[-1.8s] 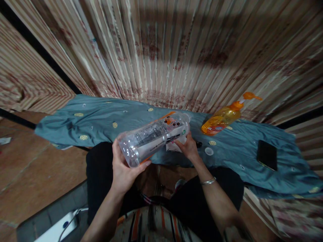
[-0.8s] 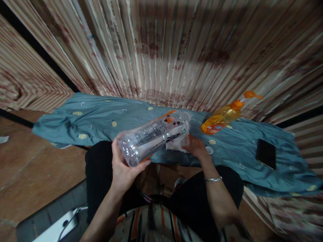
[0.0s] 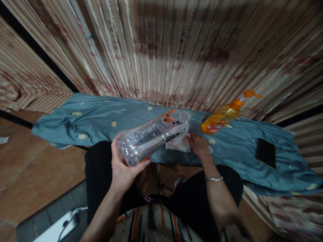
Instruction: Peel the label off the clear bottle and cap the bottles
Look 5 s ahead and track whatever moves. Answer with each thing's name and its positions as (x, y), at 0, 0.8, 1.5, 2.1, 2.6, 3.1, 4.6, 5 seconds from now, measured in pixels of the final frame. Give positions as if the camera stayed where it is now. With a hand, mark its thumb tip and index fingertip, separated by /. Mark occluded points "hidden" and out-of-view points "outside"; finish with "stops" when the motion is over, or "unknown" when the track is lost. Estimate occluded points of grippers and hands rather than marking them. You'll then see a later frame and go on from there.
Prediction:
right hand: (186, 136)/(190, 137) (177, 145)/(182, 130) (171, 139)/(178, 132) stops

